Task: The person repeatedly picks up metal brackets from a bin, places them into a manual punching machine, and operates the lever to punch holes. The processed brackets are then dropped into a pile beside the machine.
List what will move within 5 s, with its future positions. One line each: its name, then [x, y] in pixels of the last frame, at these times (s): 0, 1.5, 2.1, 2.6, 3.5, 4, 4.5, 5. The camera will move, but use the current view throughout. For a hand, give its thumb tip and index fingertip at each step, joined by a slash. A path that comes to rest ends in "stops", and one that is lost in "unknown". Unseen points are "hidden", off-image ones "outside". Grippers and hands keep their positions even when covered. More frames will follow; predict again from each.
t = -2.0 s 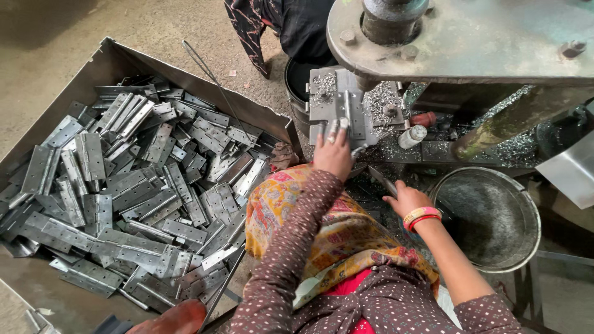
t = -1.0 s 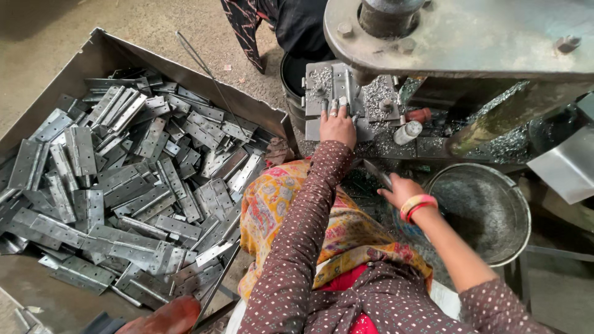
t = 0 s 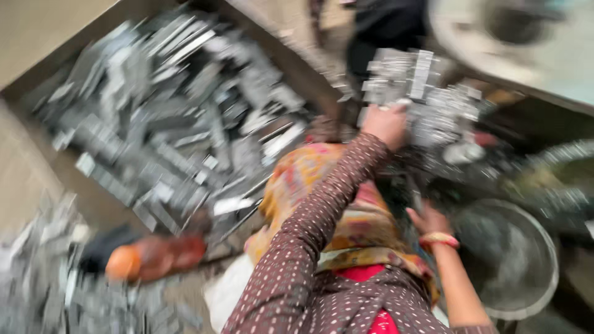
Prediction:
metal machine lever: [416, 198] [415, 185] [410, 188] [409, 190] [414, 186] [415, 184] [408, 189] [427, 189]
steel hinge bracket: [420, 74] [420, 74] [420, 74] [416, 61] hidden hidden hidden hidden
steel hinge bracket: hidden [225, 132] [401, 118] [406, 108] [412, 94] [410, 86] [405, 81] hidden
left hand: [405, 123]/[410, 117] [225, 143]/[226, 131] [397, 150]/[403, 133] [391, 147]/[388, 143] [401, 130]/[399, 129] [399, 120]/[396, 121] [395, 112]/[391, 116] [410, 160]/[409, 154]
right hand: [408, 208]/[419, 207] [410, 201]/[427, 200] [409, 203]/[425, 202] [407, 207]/[419, 207] [409, 204]/[426, 203] [410, 201]/[428, 200] [406, 204]/[423, 205] [438, 183]/[458, 175]

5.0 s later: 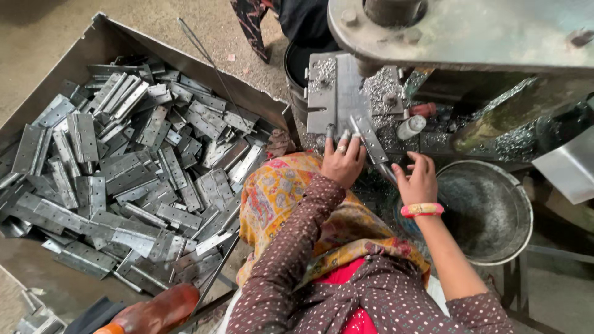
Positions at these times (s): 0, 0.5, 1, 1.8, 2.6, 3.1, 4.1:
metal machine lever: [388, 173] [380, 169] [382, 170] [376, 184] [380, 178] [381, 184] [392, 184]
steel hinge bracket: [368, 140] [338, 111] [350, 108] [348, 100] [351, 83] [349, 81] [359, 93]
left hand: [362, 151]/[360, 146] [346, 124]/[340, 109] [353, 130]/[348, 123] [349, 123]/[346, 119] [350, 128]/[349, 122] [351, 117]/[351, 114] [215, 188]/[215, 174]
right hand: [395, 165]/[411, 153] [391, 170]/[405, 157] [383, 180]/[401, 164] [378, 195]/[391, 190] [378, 195]/[391, 191] [384, 197]/[398, 195] [393, 200]/[407, 193]

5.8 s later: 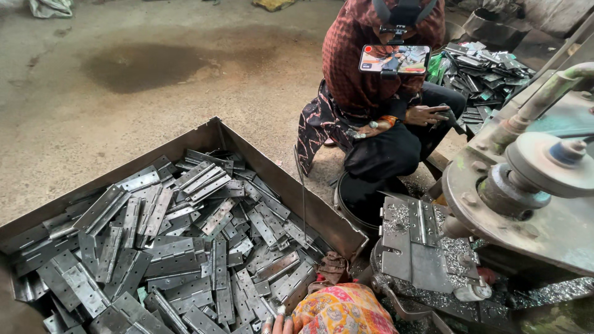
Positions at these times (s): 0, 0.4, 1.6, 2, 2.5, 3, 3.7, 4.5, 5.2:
metal machine lever: hidden hidden [450, 333] [446, 330] [445, 315] [449, 323] [442, 323] [440, 320] [446, 312]
steel hinge bracket: [422, 223] [422, 223] [422, 223] [422, 223] [422, 223] [422, 223] [434, 204] hidden hidden
steel hinge bracket: hidden hidden [413, 311] [441, 272] [444, 253] [438, 245] [437, 243] [433, 234] [438, 214]
left hand: [297, 314]/[296, 309] [294, 318]/[293, 310] outside/[415, 330] [444, 304]/[443, 289] [445, 287]/[437, 275] [438, 277]/[429, 262] [435, 270]/[427, 261] [430, 265]/[424, 256] [433, 248]/[428, 247]

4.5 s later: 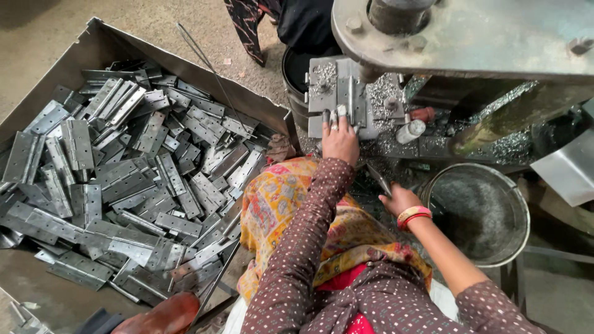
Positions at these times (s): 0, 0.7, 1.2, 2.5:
steel hinge bracket: [351, 100] [352, 78] [350, 78] hidden
left hand: [351, 132]/[348, 126] [352, 115]/[351, 116] [350, 111]/[349, 111] [349, 146]/[333, 133]
right hand: [382, 193]/[394, 188] [383, 190]/[397, 185] [384, 189]/[398, 185] [397, 172]/[408, 161]

